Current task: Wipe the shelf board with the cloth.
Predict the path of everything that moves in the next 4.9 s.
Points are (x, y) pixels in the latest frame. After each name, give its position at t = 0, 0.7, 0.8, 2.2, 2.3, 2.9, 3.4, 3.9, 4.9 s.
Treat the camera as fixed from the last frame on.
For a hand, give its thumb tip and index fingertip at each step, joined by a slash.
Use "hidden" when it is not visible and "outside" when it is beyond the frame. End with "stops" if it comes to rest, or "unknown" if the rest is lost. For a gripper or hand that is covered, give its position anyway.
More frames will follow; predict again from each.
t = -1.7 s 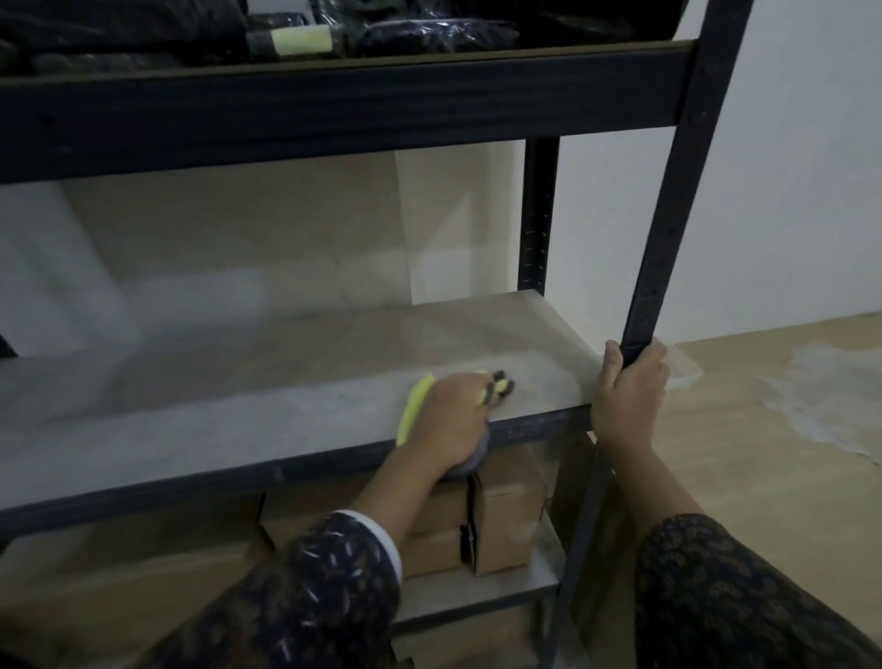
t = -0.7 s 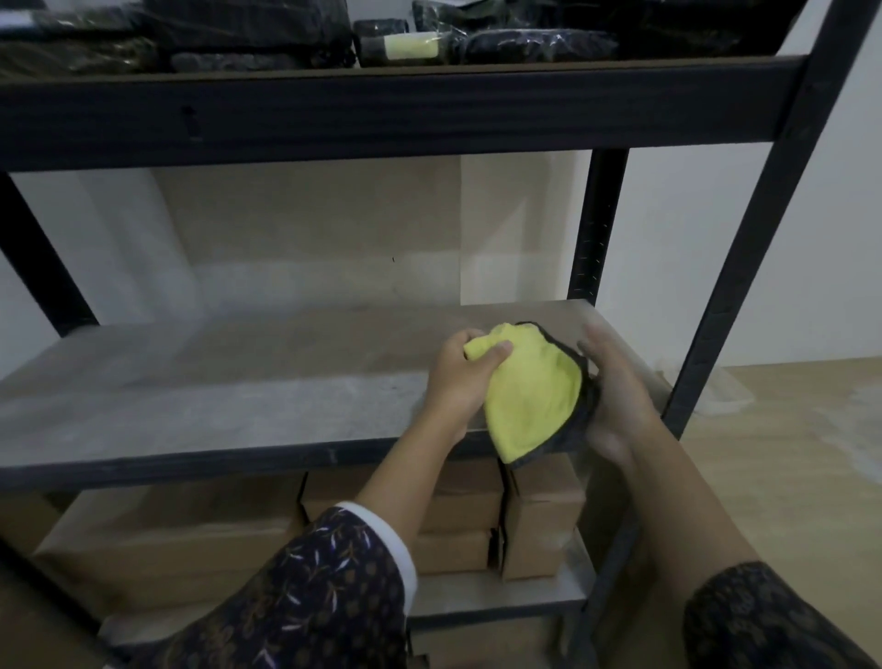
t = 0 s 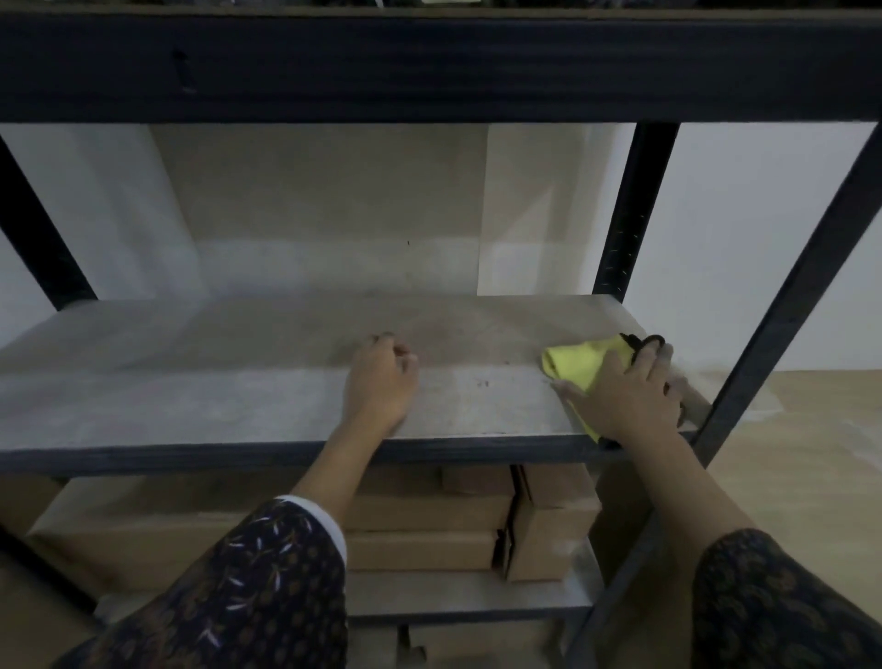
yellow and gray cleaning cloth: (599, 375) (469, 403) (491, 390) (475, 311) (462, 328) (549, 357) (414, 419) (499, 321) (364, 428)
left hand: (410, 353)/(407, 356) (361, 352)/(367, 361) (365, 350)/(371, 363) (373, 362)/(381, 363) (371, 363)/(380, 362) (323, 355)/(332, 353) (288, 372)/(289, 383) (272, 372)/(265, 377) (268, 370)/(266, 377)
right hand: (557, 372)/(616, 348) (479, 397)/(452, 380) (505, 376)/(477, 358) (455, 315)/(458, 325) (448, 334)/(441, 325) (556, 337)/(545, 331) (402, 416)/(395, 412) (464, 315)/(489, 296) (350, 411)/(325, 420)

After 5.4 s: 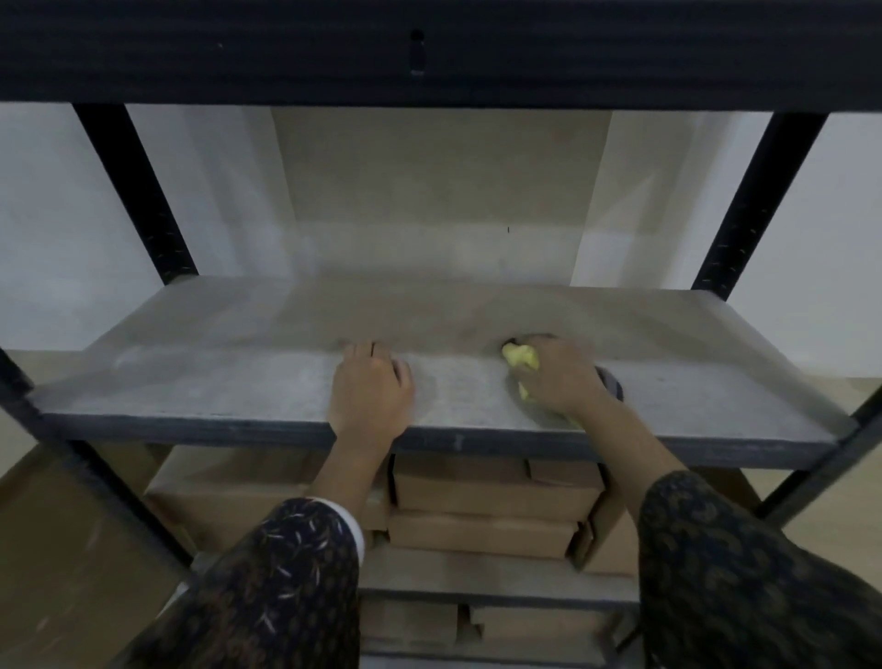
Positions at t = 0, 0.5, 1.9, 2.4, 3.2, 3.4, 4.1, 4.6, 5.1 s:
yellow and gray cleaning cloth: (540, 370) (564, 345) (442, 388) (492, 374) (489, 349) (487, 338) (411, 308) (351, 396) (447, 345)
left hand: (393, 357)/(383, 358) (382, 353)/(378, 364) (349, 360)/(358, 359) (353, 357)/(360, 356) (293, 347)/(295, 353) (287, 353)/(289, 350) (285, 347)/(291, 347) (282, 347)/(285, 358) (281, 353)/(282, 365)
right hand: (511, 367)/(519, 349) (552, 311)/(559, 315) (423, 379)/(404, 383) (479, 339)/(481, 344) (465, 337)/(502, 313) (458, 320)/(490, 307) (392, 304)/(392, 291) (341, 380)/(320, 385) (443, 306)/(449, 342)

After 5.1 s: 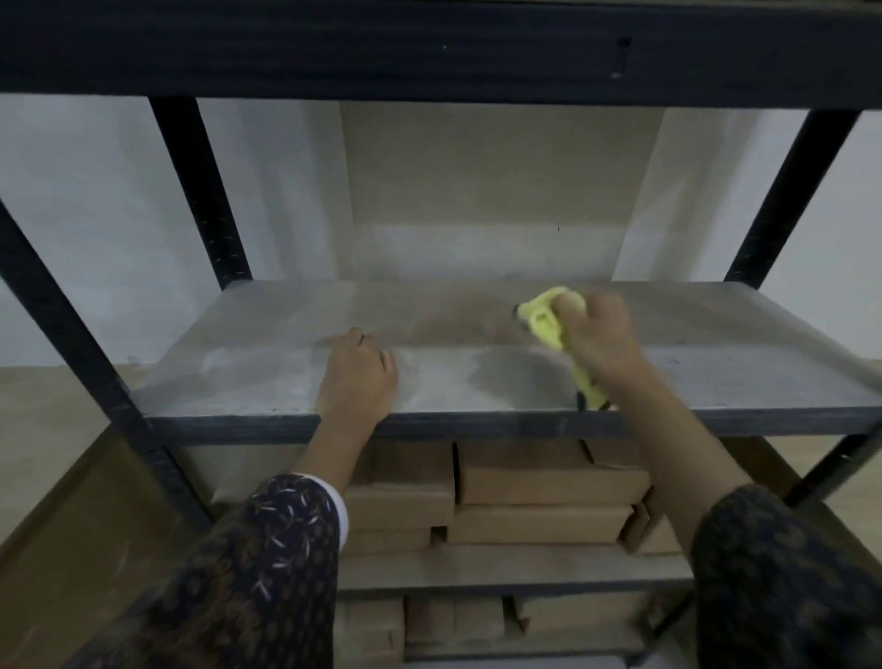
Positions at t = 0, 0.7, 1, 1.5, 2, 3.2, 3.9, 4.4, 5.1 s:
yellow and gray cleaning cloth: (557, 332) (484, 347) (493, 402) (523, 331) (478, 292) (417, 403) (411, 407) (438, 331) (349, 311)
left hand: (374, 349)/(370, 363) (377, 349)/(371, 354) (379, 348)/(371, 353) (364, 345)/(358, 356) (317, 345)/(322, 352) (318, 355)/(314, 353) (314, 353)/(314, 355) (277, 357)/(276, 355) (279, 350)/(280, 352)
right hand: (555, 296)/(556, 329) (470, 329)/(463, 322) (472, 379)/(462, 384) (522, 299)/(512, 304) (465, 279)/(476, 279) (406, 360)/(386, 373) (397, 374)/(384, 383) (408, 319)/(453, 304) (341, 308)/(340, 298)

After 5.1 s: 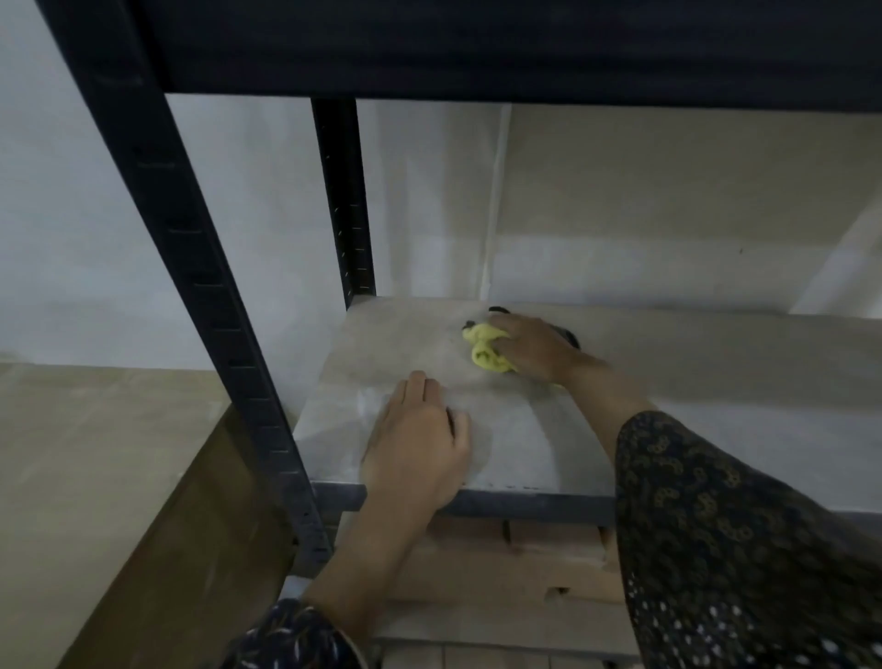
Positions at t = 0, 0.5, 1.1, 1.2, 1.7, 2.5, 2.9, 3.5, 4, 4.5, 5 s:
yellow and gray cleaning cloth: (499, 343) (536, 468) (591, 407) (589, 401) (505, 319) (472, 474) (596, 443) (537, 411) (460, 313) (363, 374) (438, 467)
left hand: (451, 402)/(439, 397) (440, 401)/(436, 407) (415, 406)/(406, 393) (408, 402)/(397, 391) (412, 402)/(391, 379) (397, 404)/(372, 357) (374, 492)/(372, 444) (298, 402)/(276, 382) (297, 400)/(273, 390) (297, 406)/(269, 398) (301, 403)/(270, 381)
right hand: (494, 342)/(484, 326) (535, 453)/(499, 457) (568, 401)/(595, 384) (563, 386)/(590, 370) (484, 313)/(497, 309) (475, 466)/(434, 464) (606, 419)/(580, 405) (494, 399)/(520, 381) (442, 313)/(449, 320) (360, 373)/(336, 361) (452, 452)/(403, 443)

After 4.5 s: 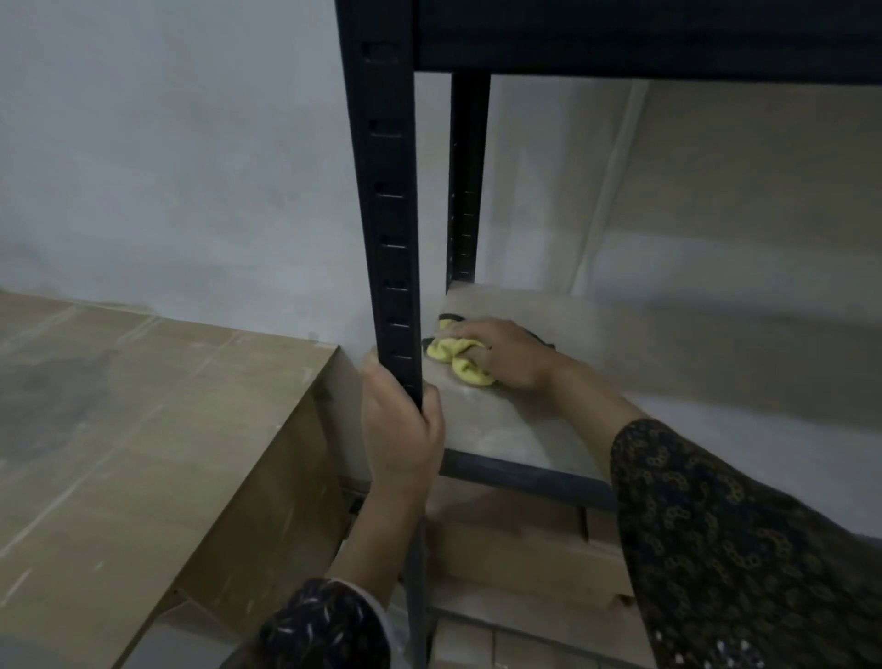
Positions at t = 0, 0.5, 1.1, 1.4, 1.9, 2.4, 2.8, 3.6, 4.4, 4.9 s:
yellow and gray cleaning cloth: (466, 353) (552, 445) (556, 473) (637, 411) (532, 359) (552, 470) (568, 360) (456, 396) (584, 482) (573, 465)
left hand: (423, 370)/(390, 361) (425, 368)/(398, 345) (425, 371)/(398, 344) (424, 372)/(397, 346) (424, 372)/(387, 341) (426, 375)/(391, 343) (427, 368)/(394, 343) (438, 368)/(392, 347) (441, 381)/(399, 344) (439, 411)/(386, 373)
right hand: (464, 351)/(440, 338) (567, 432)/(520, 417) (568, 466)/(528, 446) (643, 384)/(630, 377) (521, 356)/(509, 346) (537, 439)/(494, 449) (540, 343)/(569, 337) (442, 384)/(421, 384) (577, 449)/(537, 446) (543, 469)/(530, 429)

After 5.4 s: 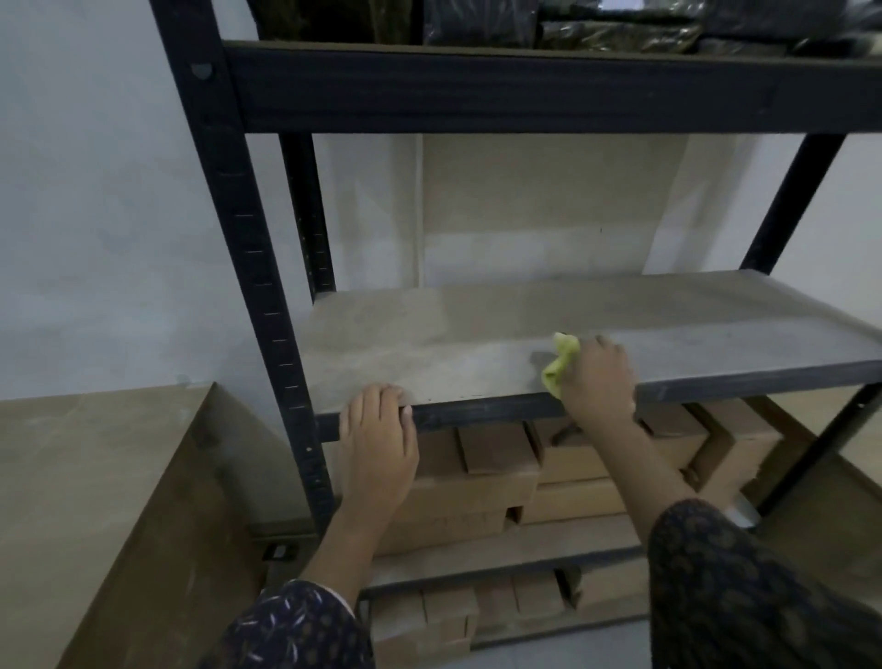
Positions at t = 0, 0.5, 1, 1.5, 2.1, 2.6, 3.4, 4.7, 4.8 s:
yellow and gray cleaning cloth: (568, 370) (539, 369) (478, 357) (536, 337) (700, 395) (557, 336) (599, 305) (548, 325) (544, 317)
left hand: (406, 407)/(404, 398) (407, 405)/(395, 404) (407, 402)/(387, 402) (411, 393)/(389, 399) (409, 397)/(397, 402) (508, 320)/(505, 325) (504, 346)/(492, 335) (491, 353)/(488, 343) (489, 352)/(488, 344)
right hand: (567, 368)/(576, 358) (523, 360)/(522, 345) (465, 349)/(454, 329) (505, 326)/(512, 317) (684, 365)/(700, 364) (510, 352)/(495, 332) (582, 295)/(591, 287) (528, 333)/(529, 332) (527, 320)/(525, 322)

